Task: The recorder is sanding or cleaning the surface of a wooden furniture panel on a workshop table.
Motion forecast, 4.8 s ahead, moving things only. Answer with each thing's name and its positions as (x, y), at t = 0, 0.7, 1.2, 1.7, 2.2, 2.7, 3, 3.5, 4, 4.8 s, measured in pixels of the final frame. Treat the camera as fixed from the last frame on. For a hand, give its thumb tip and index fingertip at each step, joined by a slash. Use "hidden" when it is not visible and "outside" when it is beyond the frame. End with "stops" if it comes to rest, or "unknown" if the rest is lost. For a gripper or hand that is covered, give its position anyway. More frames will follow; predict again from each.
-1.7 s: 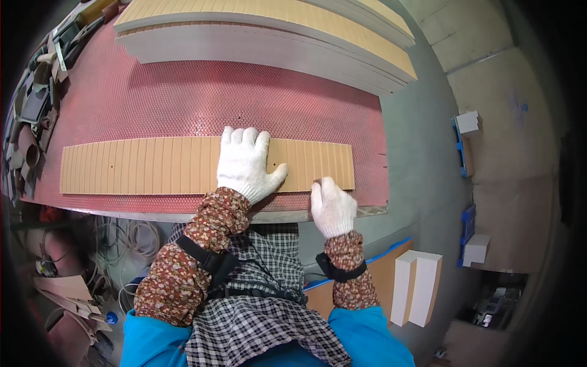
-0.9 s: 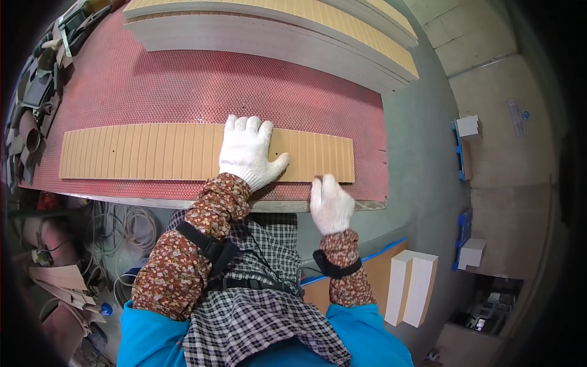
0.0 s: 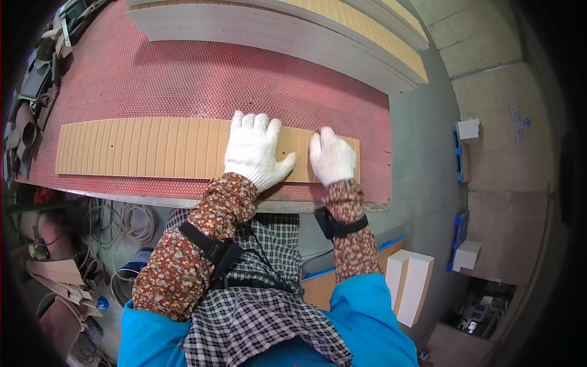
small folded piece of brown sandpaper: (318, 132) (318, 169) (316, 141) (309, 183) (312, 123) (306, 166) (308, 124) (306, 168) (303, 181) (298, 122)
left hand: (289, 153)/(274, 123) (289, 153)/(275, 123) (288, 150)/(274, 122) (287, 149)/(275, 122) (288, 146)/(277, 123) (285, 149)/(275, 124) (286, 148)/(276, 124) (286, 147)/(276, 125) (282, 141)/(276, 125) (280, 143)/(275, 126)
right hand: (314, 134)/(321, 140) (315, 169)/(320, 172) (314, 144)/(320, 148) (307, 186)/(314, 190) (310, 126)/(317, 131) (304, 167)/(310, 168) (306, 126)/(314, 132) (304, 171)/(311, 173) (300, 184)/(307, 189) (294, 125)/(303, 128)

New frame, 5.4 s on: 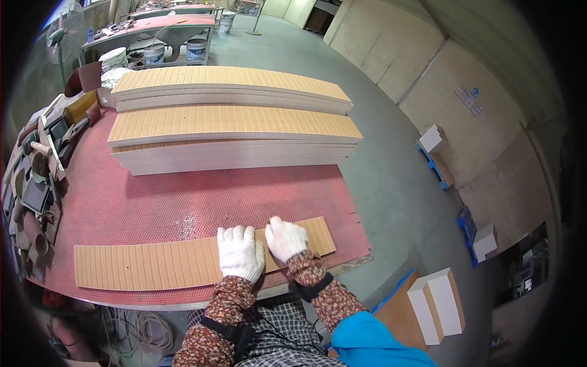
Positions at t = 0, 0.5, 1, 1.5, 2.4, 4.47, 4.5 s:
small folded piece of brown sandpaper: (269, 223) (274, 244) (289, 267) (281, 264) (270, 242) (262, 227) (263, 222)
left hand: (259, 241)/(251, 230) (255, 243)/(249, 232) (255, 238)/(251, 225) (257, 239)/(252, 226) (255, 241)/(250, 228) (234, 240)/(229, 229) (235, 239)/(230, 229)
right hand: (267, 226)/(275, 228) (272, 248)/(280, 250) (286, 270)/(293, 273) (278, 268)/(286, 269) (267, 246)/(274, 246) (260, 233)/(269, 233) (259, 227)/(269, 228)

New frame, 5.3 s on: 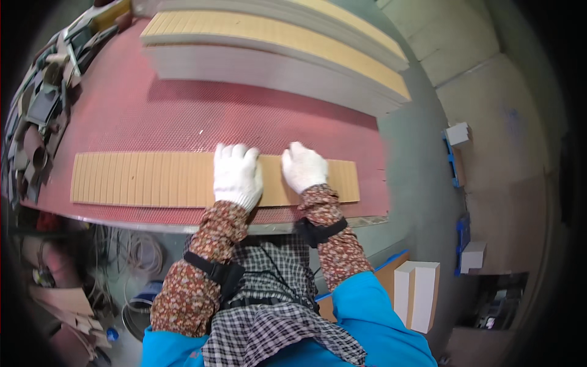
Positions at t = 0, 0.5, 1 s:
small folded piece of brown sandpaper: (288, 149) (285, 191) (283, 204)
right hand: (282, 151)/(289, 155) (281, 195)/(287, 195) (281, 208)/(288, 211)

